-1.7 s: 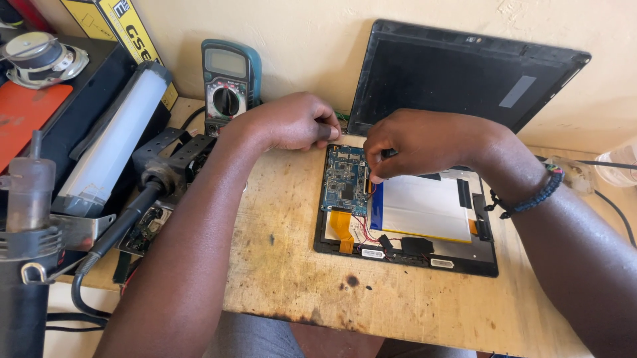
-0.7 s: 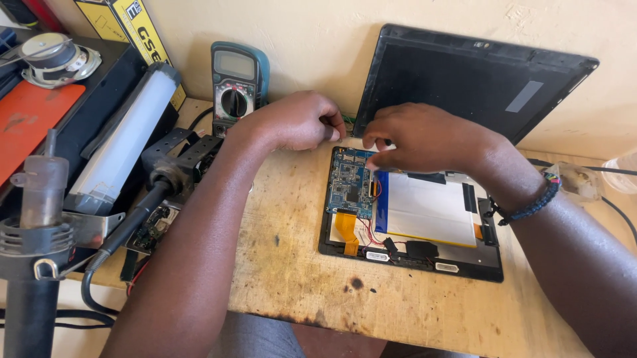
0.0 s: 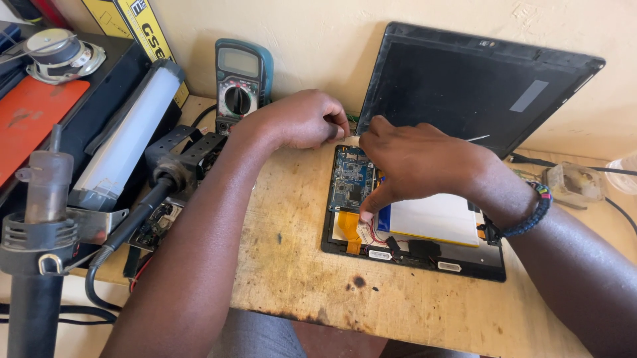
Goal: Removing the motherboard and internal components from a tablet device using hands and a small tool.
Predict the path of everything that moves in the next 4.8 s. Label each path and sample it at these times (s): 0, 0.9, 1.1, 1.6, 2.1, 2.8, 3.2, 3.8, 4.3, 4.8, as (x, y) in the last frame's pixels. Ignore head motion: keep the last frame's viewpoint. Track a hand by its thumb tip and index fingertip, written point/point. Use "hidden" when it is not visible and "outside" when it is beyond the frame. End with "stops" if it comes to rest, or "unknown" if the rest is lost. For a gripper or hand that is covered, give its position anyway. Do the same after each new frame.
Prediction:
small green-handled screwdriver: (474, 139) hidden hidden hidden hidden hidden hidden (380, 136) (379, 93) (380, 126)
left hand: (343, 135)/(345, 138) (342, 159)/(342, 146) (342, 162)/(342, 146) (329, 158)/(344, 146) (311, 145)/(345, 150) (312, 144)/(347, 148) (311, 146)/(348, 150) (332, 161)/(341, 146) (336, 155)/(342, 151) (334, 155)/(341, 151)
right hand: (362, 219)/(368, 156) (367, 198)/(361, 145) (366, 198)/(363, 146) (342, 161)/(331, 163) (349, 161)/(326, 167) (348, 160)/(328, 167) (348, 162)/(324, 167) (368, 120)/(355, 121) (362, 104)/(369, 76) (382, 133)/(370, 118)

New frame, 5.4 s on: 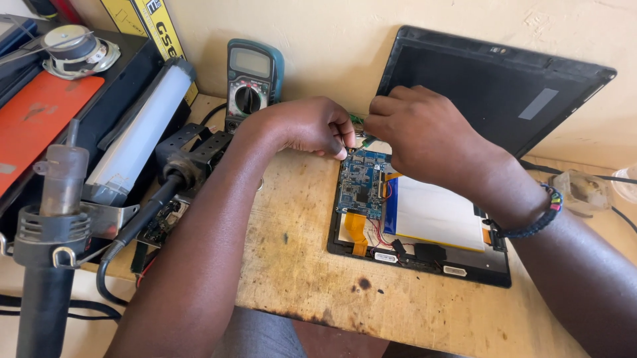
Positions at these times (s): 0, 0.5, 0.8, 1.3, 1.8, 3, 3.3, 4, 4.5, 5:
small green-handled screwdriver: (368, 141) (365, 142) (366, 141) (384, 149) (383, 204) (444, 137) (439, 134) (428, 139) (427, 108) (451, 56)
metal tweezers: (435, 149) (435, 149) (435, 149) (435, 149) (435, 149) (435, 149) (435, 149) (435, 149) (435, 149) (386, 41)
left hand: (344, 158)/(348, 146) (343, 157)/(347, 146) (342, 157)/(345, 148) (340, 156)/(351, 154) (346, 135)/(349, 142) (381, 130)/(385, 133) (369, 132)/(372, 134) (365, 126)/(371, 122) (370, 122)/(373, 120) (378, 56)/(377, 81)
right hand: (400, 125)/(369, 135) (400, 121)/(363, 132) (401, 124)/(366, 134) (403, 162)/(371, 143) (366, 190)/(359, 173) (457, 137)/(424, 121) (453, 140)/(446, 152) (435, 143)/(437, 154) (408, 128)/(421, 129) (410, 109)/(395, 79)

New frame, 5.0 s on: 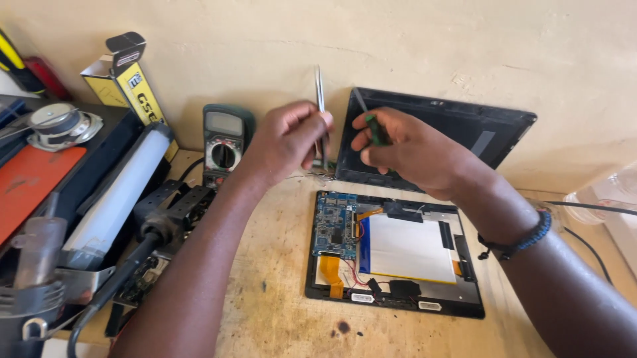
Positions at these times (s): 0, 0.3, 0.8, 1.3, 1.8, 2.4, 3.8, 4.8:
small green-handled screwdriver: (374, 127) (327, 169) (300, 198) stops
metal tweezers: (321, 117) (287, 90) (303, 112) (349, 144) (330, 185) (312, 157) (321, 160) (323, 159)
left hand: (331, 118)/(333, 136) (287, 89)/(306, 103) (314, 113)/(321, 80) (342, 167)/(356, 170) (309, 165)/(318, 165) (309, 167)/(319, 168) (307, 165)/(317, 173) (298, 166)/(315, 173)
right hand: (365, 159)/(351, 132) (343, 168)/(320, 150) (321, 175)/(308, 174) (351, 124)/(339, 134) (344, 171)/(324, 178) (312, 188)/(301, 205) (320, 183)/(307, 196) (318, 185)/(306, 195)

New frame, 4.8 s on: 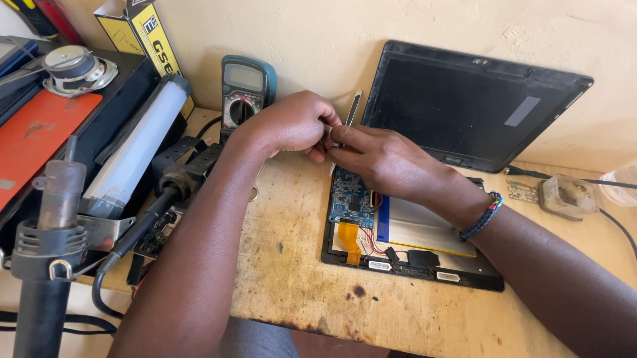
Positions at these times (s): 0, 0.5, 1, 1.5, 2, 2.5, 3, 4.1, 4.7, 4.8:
metal tweezers: (349, 121) (354, 136) (388, 205) (365, 226) (361, 224) (360, 223) (345, 209) (418, 165) stops
left hand: (322, 128)/(339, 136) (329, 156)/(337, 154) (338, 164)/(342, 159) (339, 164)/(340, 161) (338, 168)/(341, 161) (338, 169)/(339, 162) (338, 167)/(340, 162) (330, 173)/(343, 174) (332, 176)/(333, 177) (339, 174)/(334, 176)
right hand: (344, 148)/(330, 157) (348, 152)/(340, 160) (355, 163)/(371, 177) (351, 195)/(350, 209) (350, 188)/(348, 204) (354, 186)/(346, 199) (347, 183)/(340, 199) (401, 144)/(391, 164) (401, 144)/(376, 158) (401, 144)/(376, 160)

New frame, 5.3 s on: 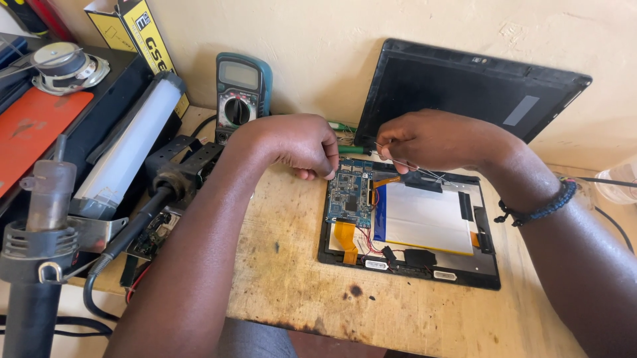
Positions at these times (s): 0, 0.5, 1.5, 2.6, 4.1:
metal tweezers: (408, 165) (407, 159) (374, 152) (373, 152) (351, 150)
left hand: (328, 175)/(328, 174) (333, 179)/(331, 179) (324, 157)/(325, 157) (331, 158)/(325, 160) (323, 151)/(329, 160)
right hand: (394, 144)/(372, 159) (398, 143)/(375, 154) (372, 158)/(366, 164) (370, 160)/(361, 159) (345, 162)/(337, 163)

